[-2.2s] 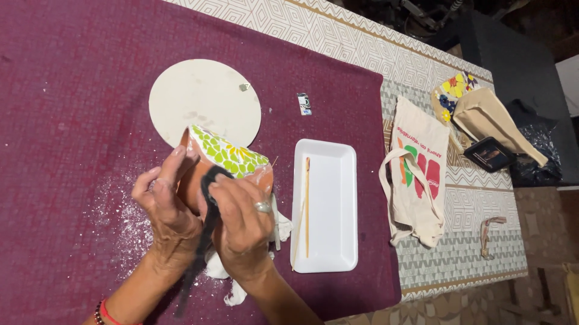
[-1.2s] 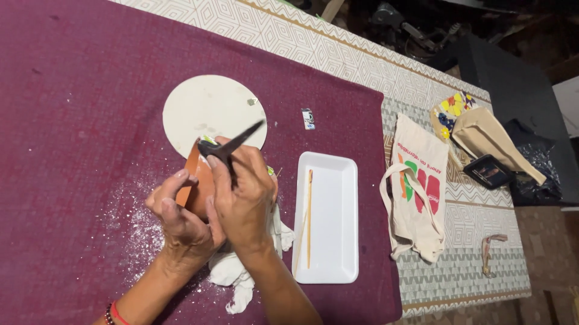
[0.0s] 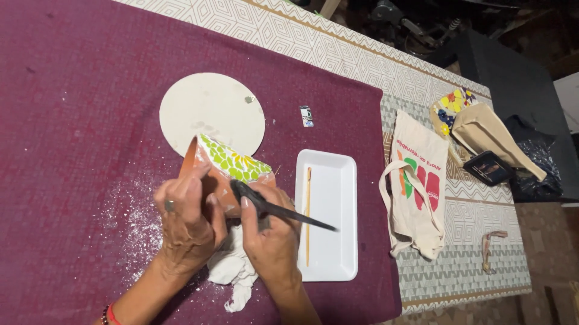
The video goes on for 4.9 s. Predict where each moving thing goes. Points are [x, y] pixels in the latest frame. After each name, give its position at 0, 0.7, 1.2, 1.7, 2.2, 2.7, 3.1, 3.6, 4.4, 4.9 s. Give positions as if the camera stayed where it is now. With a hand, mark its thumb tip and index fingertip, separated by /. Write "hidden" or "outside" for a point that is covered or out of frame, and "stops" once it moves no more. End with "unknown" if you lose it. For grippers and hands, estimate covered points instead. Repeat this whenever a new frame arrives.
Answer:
terracotta pot with daisy mosaic: [223, 175] [230, 181] [224, 176] [228, 177] [224, 180] [211, 184] [202, 186] [198, 185] [192, 186] [190, 185]
black tint brush with pointed handle: [270, 208] [290, 197] [285, 190] [294, 176] [268, 193] [284, 174] [270, 174] [286, 160] [265, 206] [260, 223]
left hand: [210, 193]/[200, 181] [207, 174]/[224, 139] [241, 218]/[217, 200] [259, 224]/[224, 188] [249, 235]/[203, 177] [228, 223]/[188, 175] [223, 227]/[176, 176] [214, 226]/[168, 173] [202, 232]/[154, 169] [199, 233]/[152, 168]
right hand: [246, 198]/[247, 188] [262, 192]/[263, 180] [255, 188]/[256, 175] [263, 170]/[265, 164] [240, 199]/[239, 197] [252, 169]/[253, 165] [233, 173]/[236, 172] [252, 155]/[257, 148] [226, 209]/[231, 206] [217, 222]/[223, 219]

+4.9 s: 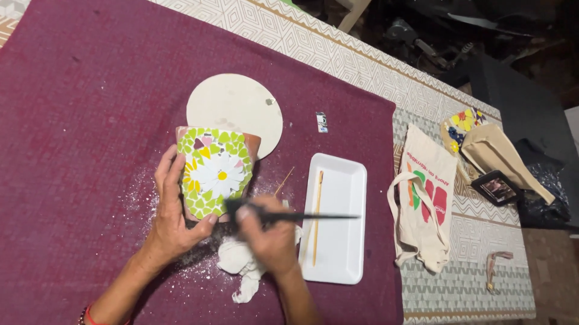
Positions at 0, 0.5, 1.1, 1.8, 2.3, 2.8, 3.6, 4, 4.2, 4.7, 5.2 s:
terracotta pot with daisy mosaic: [215, 174] [216, 174] [214, 173] [217, 174] [221, 170] [224, 171] [212, 174] [236, 146] [237, 157] [230, 169] [233, 186]
black tint brush with pointed handle: [276, 216] [269, 203] [279, 199] [271, 188] [257, 190] [275, 190] [258, 206] [288, 182] [281, 207] [277, 216] [276, 226]
left hand: [220, 220]/[183, 155] [218, 215]/[181, 156] [235, 222]/[176, 157] [241, 218]/[184, 156] [232, 225]/[195, 152] [218, 176]/[227, 135] [206, 188]/[176, 157] [237, 204]/[191, 128] [222, 211]/[183, 141] [215, 222]/[175, 150] [227, 219]/[187, 149]
right hand: [237, 212]/[242, 209] [234, 206]/[232, 207] [244, 200]/[245, 195] [234, 183]/[234, 184] [218, 188]/[224, 177] [237, 189]/[247, 178] [248, 195]/[259, 168] [255, 184]/[266, 148] [260, 199]/[271, 166] [256, 215]/[256, 193] [253, 218]/[260, 191]

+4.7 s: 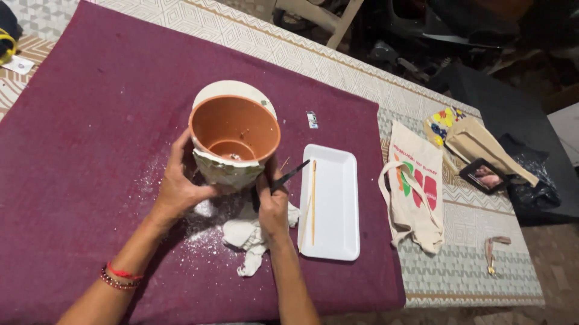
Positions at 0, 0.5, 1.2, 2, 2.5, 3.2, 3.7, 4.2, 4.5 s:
terracotta pot with daisy mosaic: [233, 144] [236, 157] [233, 161] [238, 138] [235, 147] [232, 142] [228, 145] stops
black tint brush with pointed handle: [275, 185] [274, 203] [281, 217] [274, 192] [276, 197] [247, 193] [250, 187] [250, 192] [286, 203]
left hand: [222, 193]/[186, 129] [232, 189]/[197, 127] [240, 194]/[185, 132] [238, 172]/[191, 121] [228, 175]/[199, 132] [224, 175]/[199, 136] [221, 175]/[194, 135] [205, 164]/[185, 137] [216, 168]/[189, 137]
right hand: [257, 184]/[256, 166] [254, 182]/[259, 162] [299, 187]/[297, 155] [284, 169]/[279, 150] [274, 172]/[247, 168] [239, 178]/[236, 164] [249, 180]/[245, 166] [242, 178]/[241, 163] [267, 192]/[265, 181]

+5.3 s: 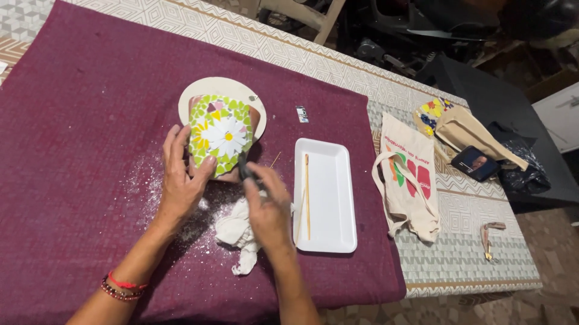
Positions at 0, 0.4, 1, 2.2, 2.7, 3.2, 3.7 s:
black tint brush with pointed handle: [252, 177] [228, 212] [233, 208] [219, 200] stops
left hand: [218, 161]/[189, 129] [222, 162]/[183, 122] [220, 159]/[186, 128] [209, 201]/[219, 171] [228, 206]/[223, 171] [211, 209]/[216, 166] [211, 213]/[219, 168]
right hand: [246, 182]/[242, 168] [224, 203]/[216, 191] [229, 205]/[244, 187] [234, 204]/[221, 173] [235, 200]/[231, 168] [238, 200]/[229, 167] [243, 199]/[232, 166]

